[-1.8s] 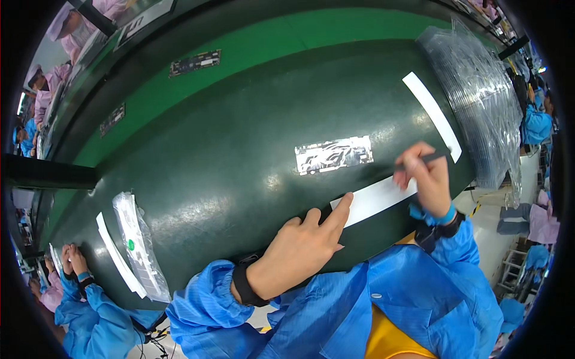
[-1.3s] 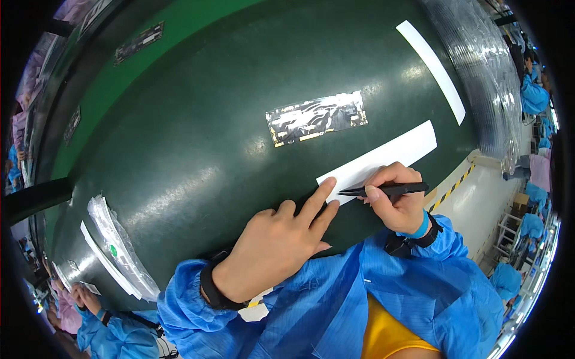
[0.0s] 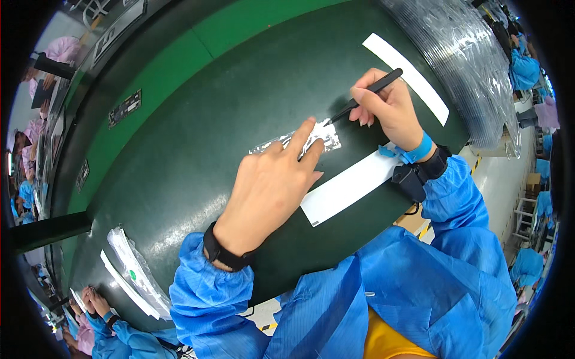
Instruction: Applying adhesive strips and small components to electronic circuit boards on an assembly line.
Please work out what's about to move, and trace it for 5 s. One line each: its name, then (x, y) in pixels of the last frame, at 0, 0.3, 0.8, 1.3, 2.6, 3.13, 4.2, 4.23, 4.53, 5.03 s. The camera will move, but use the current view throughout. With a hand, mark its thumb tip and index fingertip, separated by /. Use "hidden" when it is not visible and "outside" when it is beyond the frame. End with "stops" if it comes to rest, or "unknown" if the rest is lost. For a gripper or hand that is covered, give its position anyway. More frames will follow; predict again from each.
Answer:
black tweezers: (365, 94) (357, 97) (359, 100) (358, 105) (383, 88) (365, 209) (382, 131) (383, 118) (369, 112) (367, 115)
left hand: (313, 180)/(316, 149) (310, 176)/(313, 145) (306, 169)/(308, 148) (308, 173)/(309, 153) (308, 170)/(311, 145) (296, 244)/(306, 224) (309, 240)/(319, 219) (310, 231)/(320, 210) (299, 176)/(316, 160) (301, 172)/(317, 157)
right hand: (356, 90)/(354, 93) (343, 97)/(342, 98) (345, 100)/(344, 102) (342, 107)/(342, 108) (374, 80)/(371, 83) (349, 210)/(352, 207) (370, 128)/(370, 131) (366, 122)/(366, 126) (352, 115)/(352, 118) (348, 121)/(349, 125)

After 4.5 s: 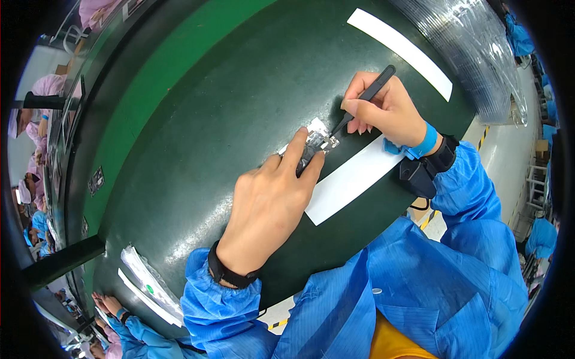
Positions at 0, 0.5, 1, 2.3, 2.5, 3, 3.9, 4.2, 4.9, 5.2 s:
black tweezers: (364, 99) (361, 103) (362, 107) (355, 96) (359, 94) (389, 168) (317, 141) (277, 129) (229, 176) (224, 154)
black circuit board: (302, 151) (302, 151) (302, 151) (162, 57) (147, 78) stops
white backing strip: (353, 180) (353, 180) (353, 180) (353, 180) (353, 180) (354, 182) (397, 52) (405, 51) stops
clear plastic bag with green dot: (151, 284) (151, 284) (151, 284) (151, 284) (151, 284) (151, 284) (151, 284) (157, 273) (225, 247) (232, 241)
partly used sheet of gray adhesive pads: hidden hidden hidden hidden hidden hidden (153, 293) (156, 278) (218, 253) (225, 244)
stack of gray adhesive pad sheets: (150, 285) (150, 285) (150, 285) (150, 285) (150, 285) (150, 285) (150, 285) (157, 275) (221, 248) (228, 240)
left hand: (296, 177)/(312, 158) (297, 173)/(313, 155) (295, 176)/(318, 153) (163, 86)/(156, 56) (204, 105)/(201, 81) (220, 160)/(220, 140) (182, 290)/(168, 288) (173, 283)/(149, 283) (227, 276)/(187, 261) (211, 289)/(200, 279)
right hand: (345, 105)/(346, 107) (341, 112)/(343, 116) (342, 116)/(344, 119) (340, 94)/(340, 100) (344, 117)/(333, 102) (383, 186)/(379, 181) (350, 64)/(334, 47) (280, 158)/(262, 147) (244, 204)/(228, 198) (239, 183)/(233, 179)

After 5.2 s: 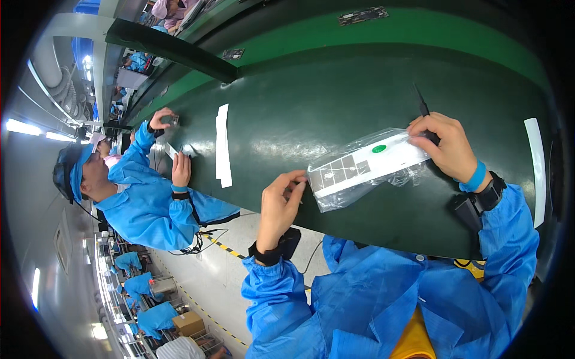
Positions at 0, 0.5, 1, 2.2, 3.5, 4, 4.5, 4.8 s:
black tweezers: (425, 115) (428, 121) (433, 126) (415, 130) hidden (342, 159) (329, 172) (328, 170)
clear plastic bag with green dot: (368, 168) (367, 162) (361, 151) (320, 133) (280, 116) (276, 111) stops
partly used sheet of gray adhesive pads: (368, 164) (365, 166) (358, 155) (337, 129) (305, 111) (297, 144) (285, 144) (261, 139)
stack of gray adhesive pad sheets: (368, 164) (366, 165) (361, 154) (329, 135) (295, 116) (287, 149) (295, 135) (295, 135)
left hand: (301, 185)/(301, 171) (314, 181)/(311, 154) (299, 159)/(301, 153) (326, 177)/(298, 139) (297, 159)/(285, 141) (295, 154)/(276, 137) (283, 154)/(279, 153) (258, 151)/(255, 154)
right hand: (415, 139)/(415, 133) (413, 133)/(415, 131) (419, 164)/(425, 148) (400, 154)/(409, 153) (358, 139)/(358, 129) (339, 195)/(328, 165) (331, 208)/(317, 183) (328, 206)/(317, 183)

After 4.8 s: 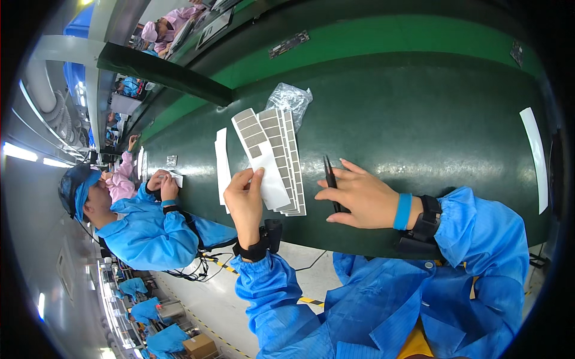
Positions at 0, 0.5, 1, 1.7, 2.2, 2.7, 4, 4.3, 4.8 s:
black tweezers: (332, 184) (407, 133) (508, 135) (512, 100) (504, 118) (492, 139) (496, 173) (495, 177) (492, 179)
partly used sheet of gray adhesive pads: (261, 159) (368, 160) (466, 173) (466, 171) (466, 171) (456, 170) (460, 178) stops
black circuit board: (517, 52) (517, 52) (517, 52) (517, 52) (496, 43) (455, 128) (451, 145) stops
left hand: (260, 171)/(257, 174) (368, 186)/(368, 182) (417, 197)/(433, 175) (492, 60)/(479, 47) (480, 42)/(471, 29) (426, 131)/(418, 116) (435, 216)/(455, 191) (440, 211)/(460, 189) (438, 212)/(460, 189)
right hand: (334, 220)/(322, 199) (400, 169)/(392, 152) (507, 172)/(505, 158) (507, 127)/(502, 114) (502, 128)/(500, 116) (490, 160)/(488, 147) (486, 168)/(483, 176) (483, 171)/(483, 177) (480, 176)/(480, 180)

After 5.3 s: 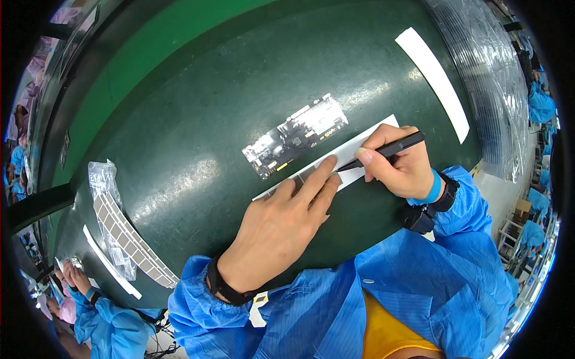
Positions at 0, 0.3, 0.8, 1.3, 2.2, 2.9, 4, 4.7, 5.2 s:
black tweezers: (381, 152) (379, 151) (378, 71) (370, 76) (379, 71) (372, 145) hidden (377, 73) (378, 75)
black circuit board: (295, 136) (295, 136) (295, 136) (295, 136) (295, 136) (295, 136) (295, 136) (295, 136) (277, 129)
left hand: (317, 218)/(332, 181) (316, 217)/(333, 180) (307, 158)/(316, 129) (301, 154)/(313, 128) (299, 155)/(314, 119) (306, 211)/(325, 181) unknown
right hand: (360, 155)/(362, 157) (359, 156)/(358, 158) (361, 65)/(359, 76) (347, 73)/(350, 86) (359, 65)/(359, 78) (349, 156)/(363, 154) unknown

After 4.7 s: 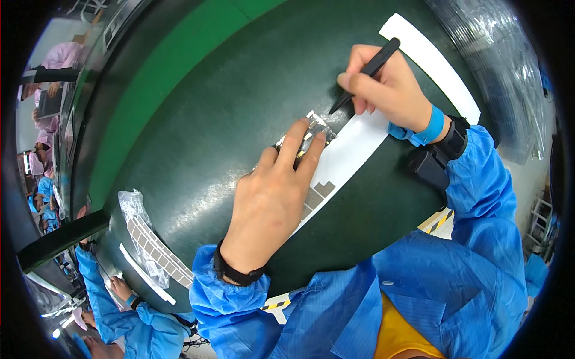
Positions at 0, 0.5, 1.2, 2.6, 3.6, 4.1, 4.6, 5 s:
black tweezers: (365, 75) (367, 77) (338, 69) hidden (306, 284) (378, 241) (423, 41) (370, 60)
black circuit board: (299, 145) (287, 140) (164, 51) stops
clear plastic tray: (499, 63) (499, 63) (499, 63) (502, 49) (152, 278) (159, 276) (165, 299) (166, 318)
left hand: (296, 171)/(317, 141) (276, 177)/(283, 132) outside outside (256, 325)/(253, 320) (223, 334)/(221, 315) (214, 338)/(200, 346) (284, 221)/(281, 207)
right hand: (341, 85)/(351, 93) (343, 81)/(351, 86) (323, 76)/(329, 81) (525, 166)/(518, 142) (283, 309)/(239, 266) (328, 272)/(292, 227) (394, 48)/(373, 32) (370, 67)/(359, 50)

